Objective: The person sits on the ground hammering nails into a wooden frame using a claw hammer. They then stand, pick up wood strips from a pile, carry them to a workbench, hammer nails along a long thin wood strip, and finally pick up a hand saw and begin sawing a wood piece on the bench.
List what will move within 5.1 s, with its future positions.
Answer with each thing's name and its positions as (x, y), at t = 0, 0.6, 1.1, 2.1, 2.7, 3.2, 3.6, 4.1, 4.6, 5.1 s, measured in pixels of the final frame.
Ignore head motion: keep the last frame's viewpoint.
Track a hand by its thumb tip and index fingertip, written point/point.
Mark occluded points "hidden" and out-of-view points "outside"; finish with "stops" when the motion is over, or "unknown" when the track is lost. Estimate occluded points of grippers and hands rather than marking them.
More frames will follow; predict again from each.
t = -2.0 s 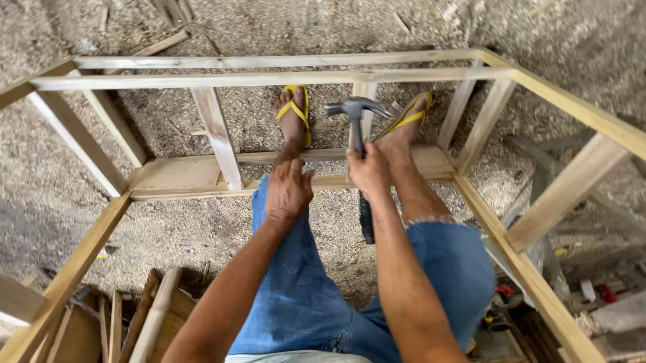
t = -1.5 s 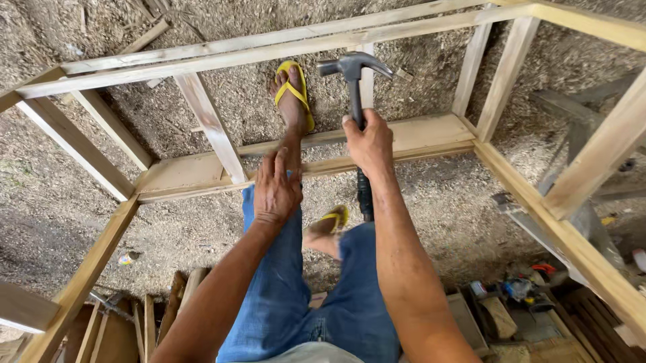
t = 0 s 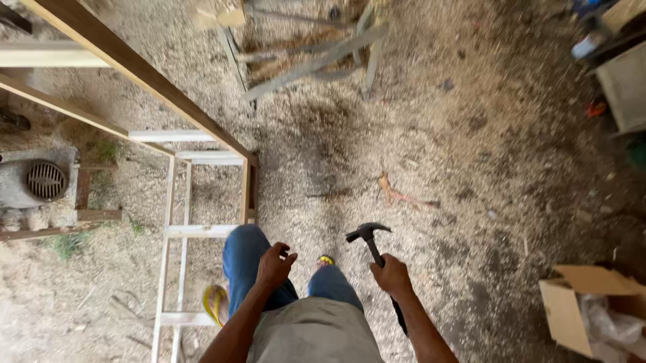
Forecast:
claw hammer: (383, 270) (371, 213) (366, 152) hidden hidden (443, 18) (429, 15) (410, 89) (364, 273) outside
left hand: (298, 252)/(289, 245) (303, 217)/(295, 213) (303, 153)/(294, 154) outside outside outside (427, 43)/(405, 58) (419, 114)/(397, 129) (381, 310)/(375, 312) outside
right hand: (370, 265)/(381, 270) (357, 208)/(369, 213) (354, 149)/(364, 154) (326, 65)/(332, 64) (400, 71)/(404, 69) (430, 26)/(429, 24) (426, 23)/(426, 23) (401, 105)/(406, 93) (367, 288)/(358, 278) outside

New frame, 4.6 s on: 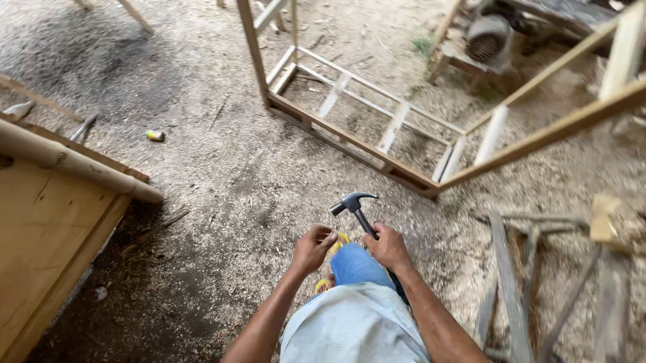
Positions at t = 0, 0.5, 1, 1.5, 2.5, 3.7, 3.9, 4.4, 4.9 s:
claw hammer: (371, 237) (283, 105) (207, 17) outside outside outside outside outside outside
left hand: (337, 235)/(330, 231) (262, 117)/(260, 121) (183, 21)/(186, 31) outside outside outside outside outside outside
right hand: (362, 232)/(368, 231) (269, 100)/(276, 100) (192, 11)/(201, 14) outside outside outside outside outside outside

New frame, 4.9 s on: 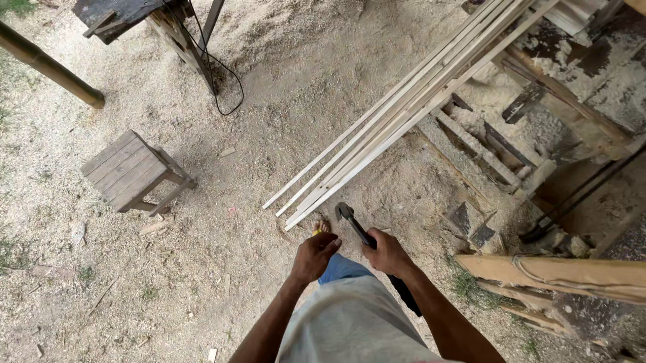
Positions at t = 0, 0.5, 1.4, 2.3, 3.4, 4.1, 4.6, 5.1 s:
claw hammer: (373, 247) (335, 109) (384, 19) outside hidden hidden hidden hidden
left hand: (337, 240)/(335, 238) (318, 105)/(320, 111) (378, 2)/(376, 12) outside outside outside outside outside
right hand: (363, 248)/(368, 243) (324, 109)/(331, 112) (378, 17)/(381, 25) outside outside outside outside outside

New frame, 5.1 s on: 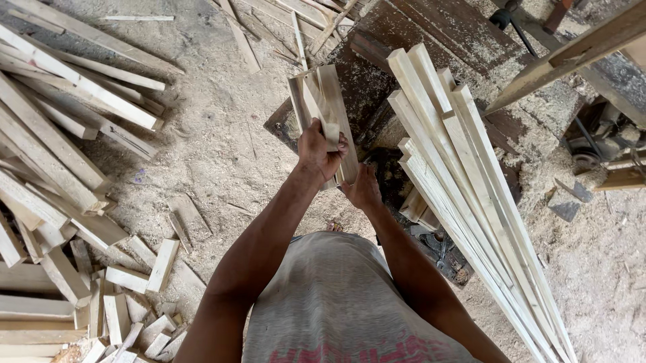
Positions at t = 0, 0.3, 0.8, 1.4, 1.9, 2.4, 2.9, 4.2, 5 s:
short pale wood plank: (320, 113) (321, 110) (320, 127) (311, 117) (294, 138) (292, 113) (299, 144) (399, 215) (384, 261)
short tan wood plank: (412, 205) (412, 205) (412, 205) (412, 205) (412, 205) (412, 205) (412, 205) (418, 216) (414, 248)
left hand: (327, 129)/(332, 118) (321, 127)/(330, 121) (324, 141)/(331, 141) (303, 114)/(314, 118) (289, 156)/(296, 153) (312, 162)/(289, 154) (303, 183)/(283, 174) (381, 244)/(355, 228) (370, 241)/(372, 244)
right hand: (340, 182)/(359, 160) (341, 182)/(361, 160) (345, 184)/(364, 167) (339, 186)/(361, 169) (346, 168)/(365, 160) (333, 171)/(351, 157) (322, 177)/(337, 177) (400, 215)/(427, 209) (423, 276)/(397, 266)

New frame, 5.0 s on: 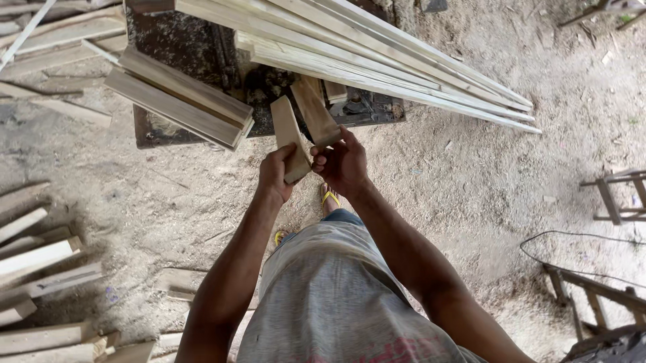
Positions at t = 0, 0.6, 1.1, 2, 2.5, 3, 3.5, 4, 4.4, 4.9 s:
claw hammer: (266, 86) (266, 86) (266, 86) (296, 120) (269, 114) (186, 160) (111, 357) outside outside outside
short pale wood plank: (290, 137) (289, 134) (286, 139) (261, 140) (222, 179) (183, 229) outside outside outside outside
short tan wood plank: (316, 113) (316, 109) (309, 136) (271, 136) (228, 172) (184, 224) outside outside outside outside
left hand: (290, 144)/(298, 147) (286, 137)/(294, 139) (289, 152)/(298, 158) (282, 189)/(268, 164) (267, 198)/(239, 195) (236, 242)/(211, 243) outside outside outside outside
right hand: (343, 127)/(320, 139) (347, 114)/(311, 129) (325, 163)/(317, 171) (288, 119)/(296, 100) (263, 120)/(269, 121) (215, 193)/(210, 184) outside outside outside outside

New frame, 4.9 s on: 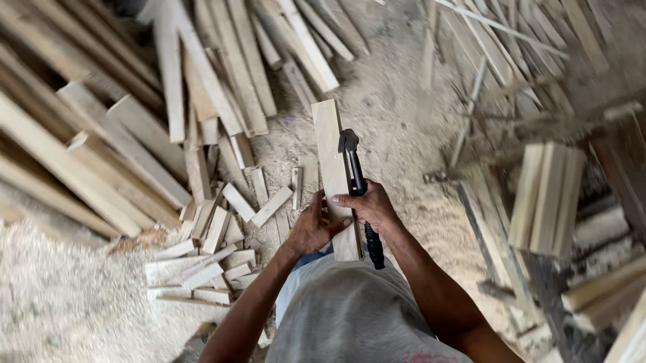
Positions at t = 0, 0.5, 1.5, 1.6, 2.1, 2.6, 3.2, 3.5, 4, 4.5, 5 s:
claw hammer: (360, 192) (477, 296) outside outside outside outside outside outside outside outside outside
short pale wood plank: (336, 178) (455, 264) outside outside outside outside outside outside outside outside outside
short tan wood plank: (343, 178) (461, 269) outside outside outside outside outside outside outside outside outside
left hand: (349, 222)/(326, 196) (446, 318)/(439, 262) outside outside outside outside outside outside outside outside outside
right hand: (336, 200)/(343, 195) (446, 282)/(450, 278) outside outside outside outside outside outside outside outside outside

